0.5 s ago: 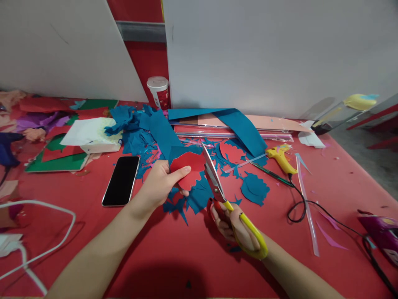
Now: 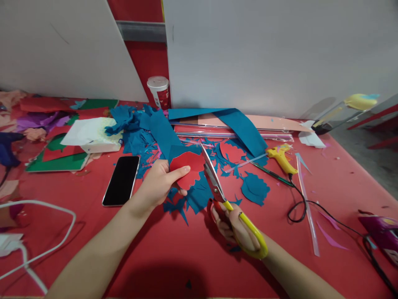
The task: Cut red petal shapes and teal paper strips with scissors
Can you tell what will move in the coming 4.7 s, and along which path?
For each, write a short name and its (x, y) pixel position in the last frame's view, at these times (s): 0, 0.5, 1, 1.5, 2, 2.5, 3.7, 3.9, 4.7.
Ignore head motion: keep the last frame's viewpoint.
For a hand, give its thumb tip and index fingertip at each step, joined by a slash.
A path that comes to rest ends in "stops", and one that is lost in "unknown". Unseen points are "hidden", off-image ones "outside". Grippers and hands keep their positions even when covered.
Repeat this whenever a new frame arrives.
yellow and red handled scissors: (225, 203) (224, 201) (247, 188) (245, 190) (226, 195) (221, 200) (224, 201) stops
red paper petal with teal backing: (188, 168) (187, 166) (215, 200) (214, 204) (192, 177) (181, 163) (186, 177) (187, 178) (195, 180)
left hand: (193, 168)/(188, 180) (195, 166)/(192, 175) (221, 196)/(217, 211) (215, 191)/(206, 199) (193, 166)/(193, 169) (177, 152)/(178, 149) (188, 164)/(188, 165) (189, 165)/(189, 166) (194, 167)/(196, 167)
right hand: (229, 205)/(216, 222) (218, 210)/(214, 218) (224, 193)/(233, 202) (221, 196)/(232, 205) (227, 210)/(212, 198) (238, 225)/(208, 204) (238, 219)/(210, 206) (237, 219)/(210, 205) (246, 212)/(212, 218)

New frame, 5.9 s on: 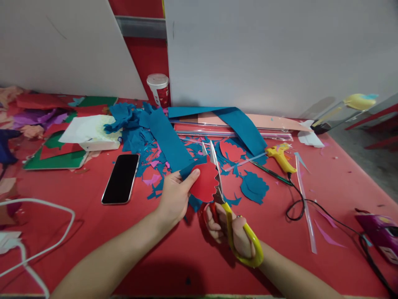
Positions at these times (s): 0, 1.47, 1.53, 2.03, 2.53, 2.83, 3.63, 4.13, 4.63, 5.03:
yellow and red handled scissors: (224, 204) (223, 201) (223, 201) (223, 201) (232, 193) (232, 192) (249, 188) (246, 191) (257, 191) (253, 190)
red paper petal with teal backing: (203, 181) (199, 177) (198, 177) (194, 176) (199, 203) (201, 218) (211, 192) (210, 199) (215, 190) (214, 189)
left hand: (202, 170)/(202, 167) (196, 166)/(198, 166) (196, 166)/(197, 164) (195, 164)/(195, 163) (205, 188)/(203, 191) (211, 205)/(216, 196) (209, 190)/(206, 192) (209, 187)/(207, 193) (221, 198)/(212, 219) (217, 195)/(209, 216)
right hand: (244, 214)/(212, 222) (234, 204)/(215, 220) (234, 204)/(215, 219) (231, 203)/(216, 219) (224, 197)/(220, 207) (212, 204)/(216, 204) (221, 191)/(230, 197) (218, 196)/(231, 202) (225, 191)/(234, 199) (221, 193)/(231, 201)

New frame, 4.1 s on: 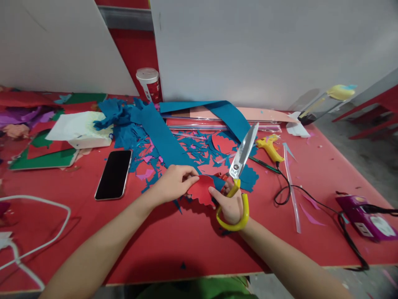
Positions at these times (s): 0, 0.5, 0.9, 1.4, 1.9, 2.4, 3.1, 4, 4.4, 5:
yellow and red handled scissors: (235, 179) (245, 179) (241, 178) (242, 179) (242, 179) (224, 172) (219, 190) (214, 189) stops
red paper petal with teal backing: (201, 189) (207, 181) (206, 179) (206, 178) (207, 178) (185, 154) (161, 136) (171, 141) stops
left hand: (200, 177)/(198, 183) (212, 187)/(204, 208) (209, 185)/(202, 205) (206, 187)/(214, 189) (206, 188)/(213, 178) (189, 164)/(190, 152) (170, 146)/(165, 132) (175, 153)/(175, 138) stops
right hand: (209, 186)/(222, 191) (216, 181)/(224, 188) (213, 183)/(222, 189) (214, 182)/(225, 190) (214, 181)/(226, 188) (218, 176)/(210, 183) (232, 203)/(211, 197) (229, 198)/(203, 197) stops

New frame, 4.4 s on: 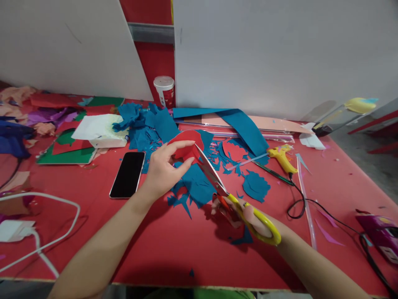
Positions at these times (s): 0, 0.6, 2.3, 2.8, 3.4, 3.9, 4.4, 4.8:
yellow and red handled scissors: (228, 197) (227, 197) (229, 201) (229, 201) (225, 202) (223, 203) (220, 199) (216, 198)
right hand: (247, 206)/(215, 206) (246, 205)/(214, 206) (249, 208)/(226, 221) (243, 208)/(222, 221) (246, 214)/(211, 214) (248, 220)/(210, 208) (241, 214)/(204, 207) (240, 212)/(200, 210)

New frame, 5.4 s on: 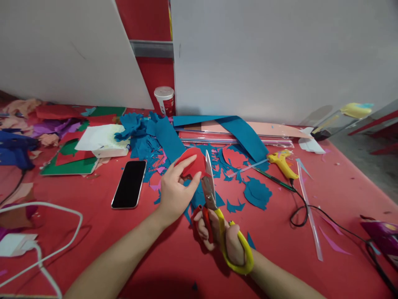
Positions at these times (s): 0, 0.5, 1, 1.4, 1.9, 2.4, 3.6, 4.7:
red paper petal with teal backing: (192, 164) (193, 165) (195, 166) (198, 166) (200, 167) (200, 166) (198, 168) (198, 169)
left hand: (197, 173)/(194, 157) (199, 175)/(194, 158) (200, 176)/(195, 159) (200, 178)/(197, 159) (202, 180)/(198, 160) (201, 177)/(199, 159) stops
right hand: (236, 223)/(197, 221) (237, 232)/(199, 224) (236, 232)/(199, 223) (237, 230)/(201, 221) (238, 228)/(202, 219) (238, 230)/(203, 223) (230, 228)/(200, 228) (227, 227)/(200, 231)

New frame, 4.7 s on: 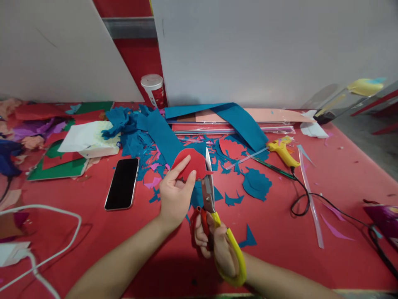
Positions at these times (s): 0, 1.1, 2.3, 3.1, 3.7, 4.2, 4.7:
red paper petal with teal backing: (190, 165) (190, 165) (184, 161) (185, 161) (185, 161) (183, 160) (179, 161)
left hand: (195, 172)/(185, 157) (192, 171)/(187, 157) (188, 168)/(185, 152) (188, 169)/(187, 152) (189, 168)/(187, 152) (186, 168)/(185, 149) (182, 169)/(183, 150)
right hand: (223, 225)/(197, 228) (219, 220)/(198, 229) (219, 221)/(199, 231) (222, 222)/(203, 236) (221, 221)/(203, 236) (221, 223)/(203, 235) (220, 226)/(203, 239)

